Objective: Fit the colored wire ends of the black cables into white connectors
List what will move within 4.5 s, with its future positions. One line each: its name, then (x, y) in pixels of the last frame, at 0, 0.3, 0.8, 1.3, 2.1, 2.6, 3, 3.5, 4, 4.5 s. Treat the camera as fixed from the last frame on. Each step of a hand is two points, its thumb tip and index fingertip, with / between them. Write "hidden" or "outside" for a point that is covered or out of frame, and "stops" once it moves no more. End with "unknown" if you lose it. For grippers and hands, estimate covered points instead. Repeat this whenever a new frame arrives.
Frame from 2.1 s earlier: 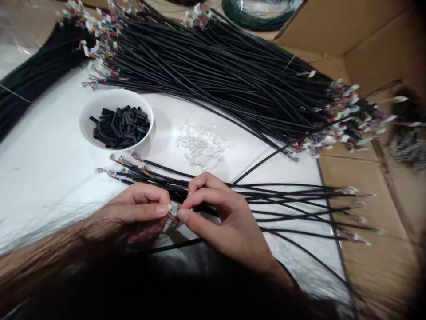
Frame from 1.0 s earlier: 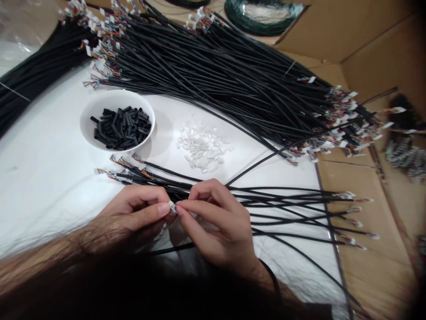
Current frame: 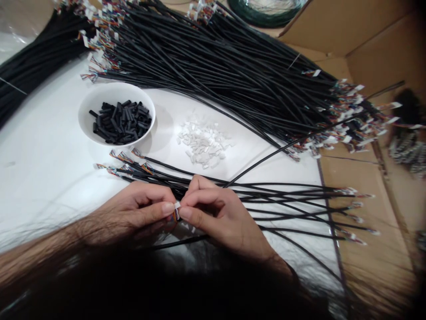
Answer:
black cable with colored wire ends: (268, 157) (267, 156) (266, 152) (261, 150) (264, 158) (274, 165) (267, 166) (265, 166) stops
small white connector: (177, 205) (175, 200) (171, 192) (173, 197) (177, 205) (175, 197) stops
left hand: (181, 204)/(168, 224) (178, 197)/(167, 219) (176, 190)/(162, 213) (177, 195)/(164, 219) (176, 203)/(171, 220) (174, 196)/(167, 217) (171, 197)/(171, 215) (173, 194)/(169, 214) (173, 195)/(167, 214) (171, 201)/(172, 215)
right hand: (171, 208)/(177, 219) (171, 216)/(179, 216) (182, 201)/(183, 207) (185, 198)/(180, 202) (171, 225)/(181, 222) (174, 220)/(181, 214) (173, 217)/(180, 212) (170, 217)/(181, 212) (172, 212)/(180, 212) (173, 215)/(183, 212)

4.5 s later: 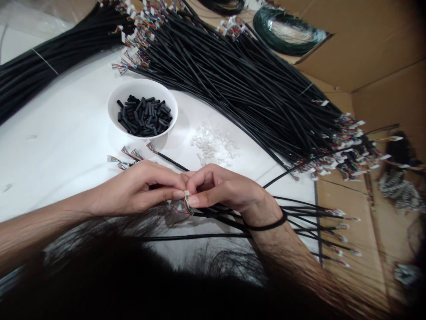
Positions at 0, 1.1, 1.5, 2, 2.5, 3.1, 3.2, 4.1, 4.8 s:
black cable with colored wire ends: (278, 178) (268, 164) (266, 161) (263, 162) (267, 158) (261, 156) (260, 156) (252, 154) (251, 155)
small white connector: (187, 193) (182, 173) (180, 174) (179, 180) (181, 173) stops
left hand: (185, 195)/(184, 208) (182, 174)/(178, 188) (178, 173)/(174, 190) (179, 180)/(164, 199) (179, 176)/(180, 192) (179, 177)/(179, 194) (180, 177)/(175, 196) (179, 173)/(172, 196) (178, 172)/(169, 197)
right hand: (187, 208)/(194, 207) (177, 187)/(182, 184) (176, 179)/(182, 182) (177, 183)/(179, 187) (180, 175)/(183, 185) stops

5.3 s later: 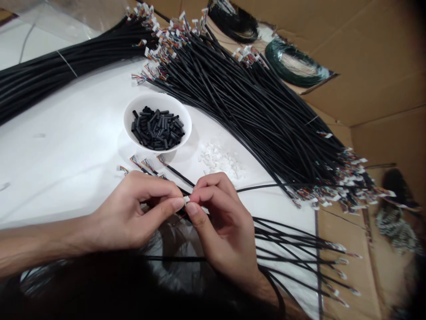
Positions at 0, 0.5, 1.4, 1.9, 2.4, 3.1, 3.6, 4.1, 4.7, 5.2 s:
black cable with colored wire ends: (268, 186) (268, 189) (272, 196) (275, 197) (284, 197) (298, 197) (298, 202) (292, 198) (297, 210) (295, 211)
small white connector: (186, 200) (189, 197) (188, 208) (188, 212) (186, 212) (187, 207) (179, 216) (184, 209) (184, 205) (186, 198)
left hand: (183, 199)/(181, 217) (186, 196)/(177, 215) (192, 216)/(201, 206) (189, 220)/(206, 212) (191, 221)/(198, 211) (193, 216)/(197, 205) (188, 231)/(179, 224) (188, 214)/(180, 222) (186, 205)/(178, 213) (188, 211)/(172, 218)
right hand: (188, 200)/(188, 209) (190, 197)/(189, 207) (189, 209)/(191, 219) (189, 212)/(191, 221) (188, 208)/(190, 219) (191, 206)/(189, 209) (189, 226)/(186, 230) (188, 225)/(185, 219) (193, 226)/(188, 222) (196, 220)/(191, 214)

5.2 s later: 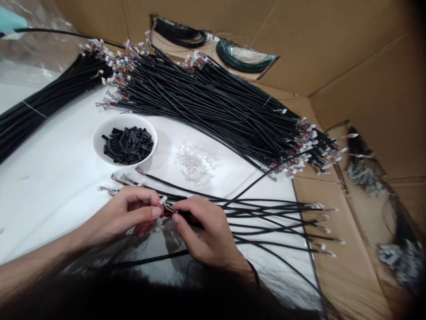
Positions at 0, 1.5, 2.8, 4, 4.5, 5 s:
small white connector: (163, 200) (164, 199) (163, 199) (163, 227) (166, 216) (165, 202)
left hand: (165, 210)/(155, 220) (165, 209)/(156, 219) (168, 203)/(160, 217) (174, 225)/(160, 233) (166, 217)/(158, 212) (150, 316)/outside
right hand: (175, 216)/(169, 212) (176, 215)/(171, 210) (175, 210)/(169, 211) (164, 230)/(161, 236) (173, 213)/(171, 222) (172, 203)/(168, 211)

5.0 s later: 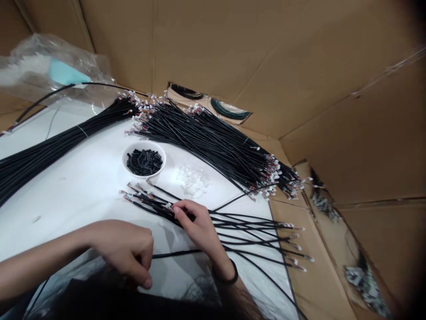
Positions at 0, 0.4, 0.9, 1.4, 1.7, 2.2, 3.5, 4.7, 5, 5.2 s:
left hand: (156, 282)/(129, 293) (173, 207)/(170, 214) (174, 207)/(165, 220) (176, 210)/(165, 222) (172, 206)/(170, 215) (173, 212)/(163, 222) (175, 209)/(166, 218) stops
right hand: (175, 206)/(170, 212) (178, 208)/(173, 214) (174, 212)/(171, 222) (169, 216)/(167, 225) (172, 214)/(171, 223) (175, 212)/(176, 224) (171, 216)/(171, 229) (172, 211)/(174, 221) (170, 215)/(171, 222) (169, 217)/(172, 222)

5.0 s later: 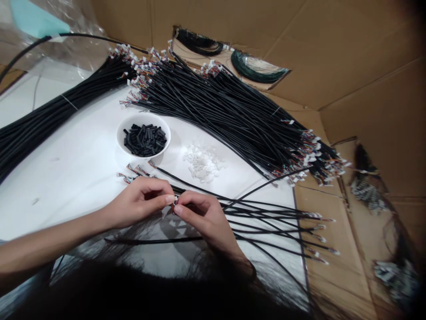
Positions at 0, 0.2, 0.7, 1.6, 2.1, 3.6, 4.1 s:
black cable with colored wire ends: (250, 193) (251, 193) (254, 212) (249, 212) (246, 211) (246, 206) (246, 207)

